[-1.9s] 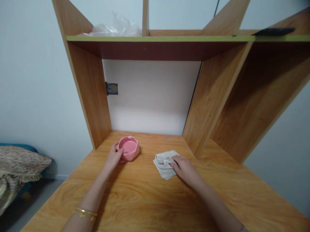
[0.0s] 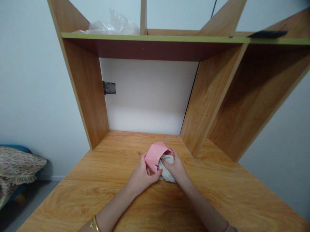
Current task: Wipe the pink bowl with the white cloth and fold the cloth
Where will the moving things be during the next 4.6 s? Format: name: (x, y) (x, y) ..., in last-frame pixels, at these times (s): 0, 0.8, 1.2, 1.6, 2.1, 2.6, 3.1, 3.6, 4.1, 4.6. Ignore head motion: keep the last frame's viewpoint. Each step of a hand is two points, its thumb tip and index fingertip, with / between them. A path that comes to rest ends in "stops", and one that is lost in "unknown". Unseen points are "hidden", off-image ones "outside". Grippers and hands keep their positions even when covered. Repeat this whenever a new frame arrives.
pink bowl: (158, 158) (158, 163) (158, 162) (157, 162) (158, 158) (157, 160) (158, 164) (159, 159) (157, 166) (160, 157)
white cloth: (166, 168) (168, 169) (167, 167) (167, 172) (167, 172) (168, 170) (169, 174) (167, 174) (168, 177) (166, 174)
left hand: (160, 171)/(152, 155) (161, 174)/(154, 160) (161, 174)/(153, 160) (156, 168)/(148, 149) (162, 172)/(153, 162) (160, 173)/(151, 161) (160, 174)/(154, 156) (162, 174)/(154, 161) (158, 176)/(154, 157) (162, 172)/(153, 153)
right hand: (162, 159)/(167, 148) (160, 165)/(171, 148) (167, 159)/(174, 143) (165, 160)/(168, 146) (160, 159)/(168, 148) (165, 159)/(176, 143) (163, 162)/(168, 148) (163, 160)/(166, 149) (164, 165)/(169, 145) (165, 159)/(170, 146)

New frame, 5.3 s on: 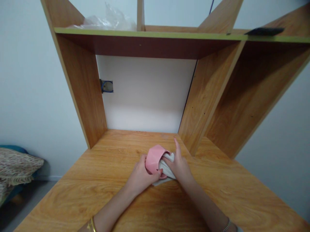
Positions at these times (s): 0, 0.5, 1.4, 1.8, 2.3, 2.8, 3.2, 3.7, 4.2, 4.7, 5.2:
pink bowl: (157, 161) (157, 158) (157, 167) (159, 156) (157, 164) (159, 157) (156, 162) (156, 166) (158, 158) (157, 168) (158, 160)
white cloth: (166, 168) (165, 173) (167, 175) (166, 172) (168, 173) (166, 174) (167, 175) stops
left hand: (160, 171)/(153, 161) (159, 168)/(150, 149) (157, 173)/(153, 155) (162, 171)/(150, 150) (159, 172)/(154, 157) (159, 170)/(148, 149) (160, 173)/(153, 154) (157, 168)/(151, 152) (161, 173)/(153, 157) (158, 175)/(155, 160) (160, 172)/(150, 150)
right hand: (164, 157)/(174, 140) (166, 159)/(170, 145) (166, 161)/(169, 142) (167, 157)/(172, 144) (166, 159)/(173, 140) (165, 159)/(167, 146) (164, 159)/(173, 142) (164, 162)/(166, 145) (163, 158)/(171, 144) (166, 161)/(169, 142) (165, 160)/(169, 145)

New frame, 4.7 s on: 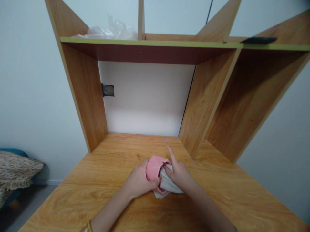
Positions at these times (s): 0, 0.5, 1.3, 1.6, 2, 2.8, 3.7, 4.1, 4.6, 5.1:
pink bowl: (158, 172) (158, 164) (140, 155) (144, 154) (148, 153) (160, 158) (182, 156) stops
white cloth: (168, 182) (167, 181) (165, 181) (167, 181) (152, 184) (155, 188) (151, 182) (152, 181) (153, 174) (156, 174)
left hand: (158, 179)/(156, 164) (161, 176)/(151, 154) (136, 153)/(139, 160) (136, 152)/(139, 159) (140, 153)/(141, 158) (158, 168)/(149, 152) (142, 171)/(147, 168) (146, 169)/(146, 169) (145, 161)/(145, 163) (145, 169)/(147, 166)
right hand: (167, 165)/(169, 146) (165, 163)/(170, 149) (161, 167)/(166, 151) (178, 162)/(176, 162) (160, 172)/(159, 171) (171, 159)/(164, 157) (191, 154)/(187, 157) (187, 150)/(186, 150) (164, 173)/(158, 174) (161, 165)/(164, 171)

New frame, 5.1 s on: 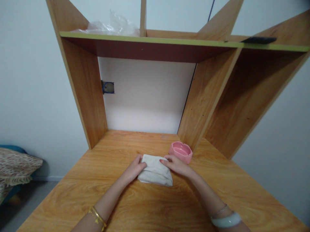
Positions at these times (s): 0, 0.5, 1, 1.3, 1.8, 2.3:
white cloth: (155, 170) (157, 171) (159, 173) (160, 174) (190, 174) (187, 174)
left hand: (145, 165)/(147, 162) (149, 165)/(150, 156) (147, 177)/(154, 176) (144, 183)/(152, 186) (150, 186)/(163, 184) (145, 174)/(152, 170)
right hand: (161, 162)/(163, 167) (159, 163)/(159, 160) (163, 170)/(164, 160) (167, 171)/(168, 163) (195, 169)/(199, 162) (182, 159)/(181, 157)

